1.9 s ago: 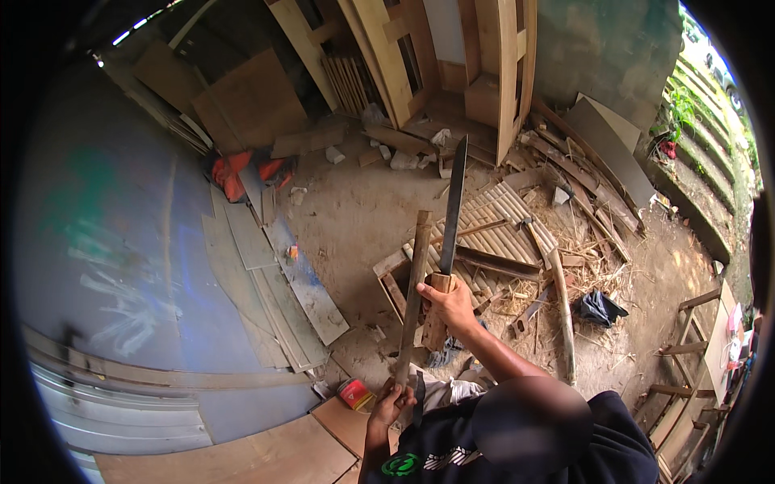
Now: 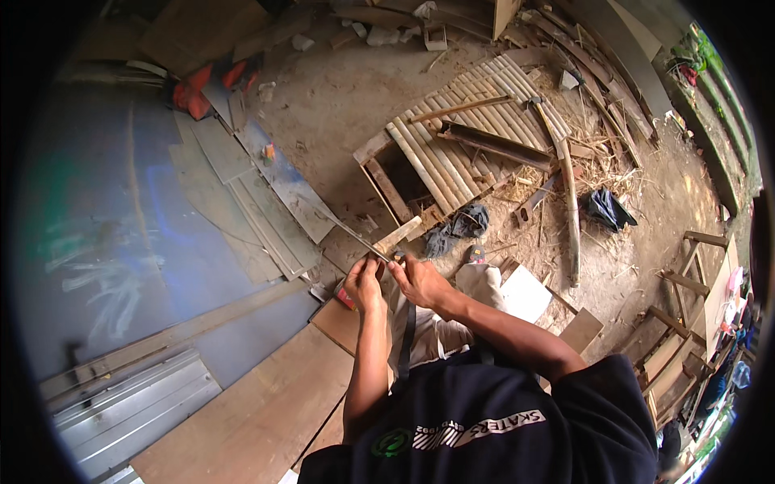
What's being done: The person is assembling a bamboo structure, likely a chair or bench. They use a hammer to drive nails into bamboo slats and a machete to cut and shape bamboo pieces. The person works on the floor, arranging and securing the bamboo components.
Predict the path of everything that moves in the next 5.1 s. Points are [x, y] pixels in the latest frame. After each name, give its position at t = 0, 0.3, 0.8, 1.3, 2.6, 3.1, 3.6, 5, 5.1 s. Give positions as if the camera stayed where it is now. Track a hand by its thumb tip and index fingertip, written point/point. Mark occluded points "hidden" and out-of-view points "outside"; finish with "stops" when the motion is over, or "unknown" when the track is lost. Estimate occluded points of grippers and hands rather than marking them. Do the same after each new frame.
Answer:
bamboo slat: [390, 241] [392, 234] [394, 232] [396, 230] [395, 232] [393, 229] [390, 213] stops
machete with wooden handle: [371, 247] [371, 239] [392, 236] [388, 237] [383, 253] [399, 242] [383, 233] [411, 225] [438, 225]
left hand: [371, 253]/[371, 251] [371, 248]/[372, 245] [369, 248]/[368, 246] [369, 250]/[368, 246] [368, 254]/[365, 250] [362, 250]/[357, 242] [350, 224]/[351, 222] [331, 214]/[348, 229] [332, 214]/[348, 229]
right hand: [395, 263]/[408, 268] [396, 256]/[411, 263] [404, 253]/[418, 263] [406, 254]/[421, 264] [399, 265]/[414, 274] [417, 258]/[430, 273] [402, 249]/[414, 266] [435, 238]/[442, 249] [442, 239]/[449, 249]

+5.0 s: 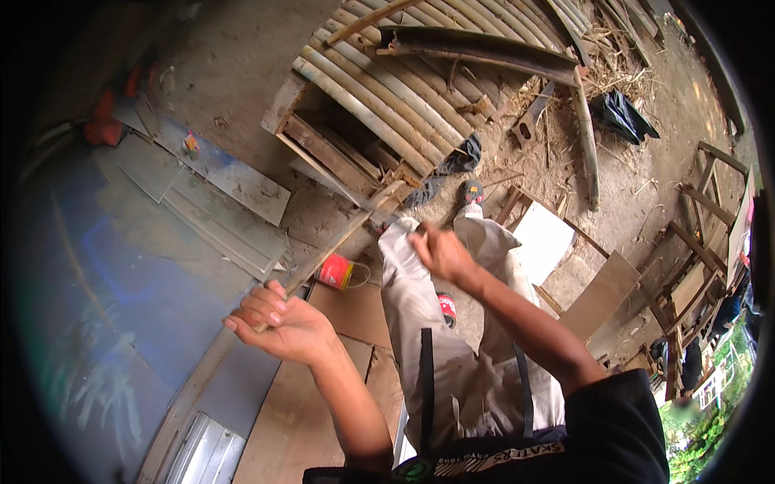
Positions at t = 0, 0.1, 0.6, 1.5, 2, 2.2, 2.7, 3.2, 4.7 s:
bamboo slat: [332, 247] [329, 246] [351, 259] [343, 264] [327, 265] [328, 259] [326, 256] [323, 259] [332, 253]
machete with wooden handle: [375, 212] [416, 197] [363, 249] [400, 220] [435, 216] [366, 237] [390, 210] [418, 196] [332, 271]
left hand: [226, 318]/[263, 326] [226, 317]/[263, 326] [255, 352]/[297, 356] [255, 354]/[287, 358] [220, 335]/[279, 337] [219, 347]/[276, 335] [221, 333]/[260, 330] [227, 326]/[263, 329] [238, 322]/[268, 336]
right hand: [417, 228]/[432, 233] [428, 221]/[442, 228] [398, 274]/[416, 275] [422, 237]/[442, 242] [444, 229]/[459, 238] [409, 265]/[427, 265] [411, 244]/[431, 243] [435, 219]/[451, 222] [385, 279]/[402, 269]

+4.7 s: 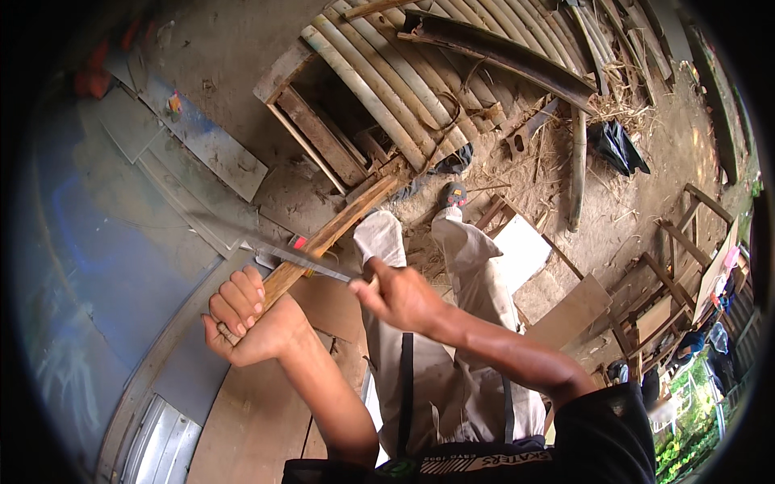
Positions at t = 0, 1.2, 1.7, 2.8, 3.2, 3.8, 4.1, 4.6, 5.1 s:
bamboo slat: [317, 244] [310, 242] [264, 281] [243, 180] [300, 167] [335, 116] [338, 103] [354, 120] [355, 117]
machete with wooden handle: [309, 261] [421, 201] [394, 218] [442, 175] [440, 83] [442, 89] stops
left hand: [204, 314]/[238, 333] [194, 304]/[228, 327] [154, 355]/[185, 378] [113, 152]/[127, 173] [176, 104]/[193, 121] [288, 73]/[302, 76] [327, 89]/[328, 92] [338, 97]/[334, 99] [341, 96]/[333, 98]
right hand: [367, 278]/[384, 268] [440, 225]/[455, 228] [425, 244]/[441, 249] [436, 208]/[442, 220] [452, 114]/[477, 109] [393, 175]/[395, 176] [386, 159]/[390, 158] [428, 210]/[433, 211] [410, 187]/[414, 189]

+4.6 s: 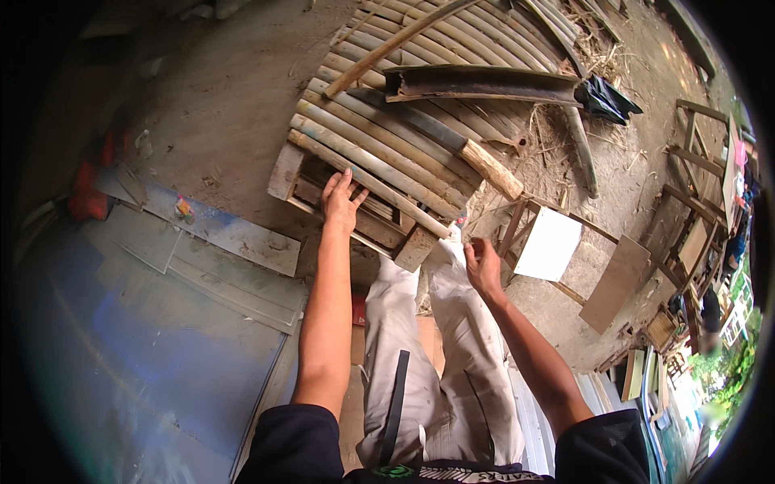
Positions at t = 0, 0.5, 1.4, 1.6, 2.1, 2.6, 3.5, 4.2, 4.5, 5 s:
left hand: [349, 171]/[344, 171] [351, 169]/[343, 169] [363, 168]/[360, 178] [353, 167]/[346, 175] [367, 167]/[337, 149] [424, 197]/[411, 170] [465, 253]/[464, 246] [446, 183]/[442, 175] [451, 181]/[446, 175] [467, 169]/[467, 165]
right hand: [466, 244]/[470, 242] [443, 229]/[446, 227] [447, 231]/[453, 225] [464, 246]/[469, 238] [489, 225]/[487, 222] [528, 207]/[520, 217] [487, 243]/[489, 241] [457, 169]/[457, 163] [459, 159]/[460, 156] [468, 164]/[466, 160]

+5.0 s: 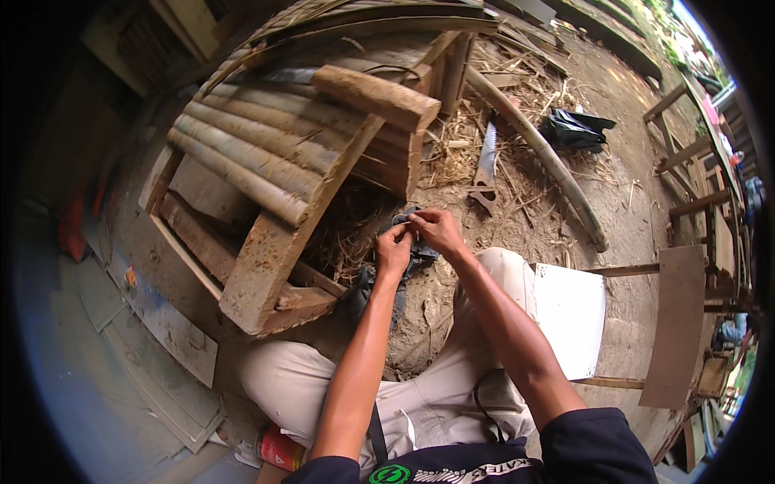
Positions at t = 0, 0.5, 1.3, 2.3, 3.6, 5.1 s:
bamboo slat: [232, 173] [232, 173] [232, 173] [232, 173] [237, 164] [209, 175]
claw hammer with wooden handle: outside outside outside outside [443, 148] [358, 134]
small metal nails: [408, 224] [407, 219] [316, 135] [307, 126] hidden [306, 194]
left hand: [412, 228]/[414, 225] [410, 222]/[406, 224] [318, 136]/[321, 146] [317, 126]/[312, 137] [237, 154]/[236, 155] [310, 199]/[301, 180]
right hand: [410, 217]/[409, 217] [454, 183]/[453, 178] outside outside [395, 204]/[408, 199] [314, 186]/[327, 184]

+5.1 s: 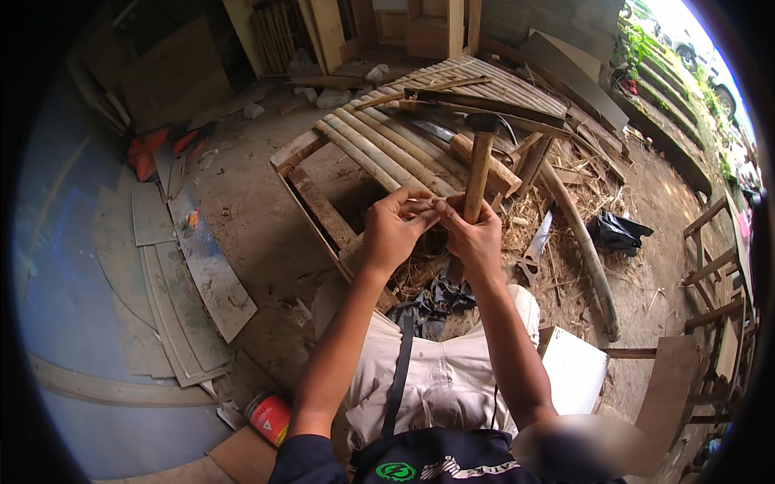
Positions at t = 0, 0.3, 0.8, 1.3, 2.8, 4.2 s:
claw hammer with wooden handle: [476, 184] [488, 208] [483, 231] [469, 237] [466, 213] [468, 197]
left hand: [432, 211]/[429, 198] [416, 203]/[414, 199] [420, 207]/[415, 202] [423, 206]/[417, 203] [425, 216]/[418, 209] [404, 185]/[387, 201]
right hand: [444, 202]/[448, 205] [463, 223]/[464, 227] [465, 251]/[458, 257] [462, 259]/[454, 265] [484, 244]/[496, 249] [486, 231]/[500, 239]

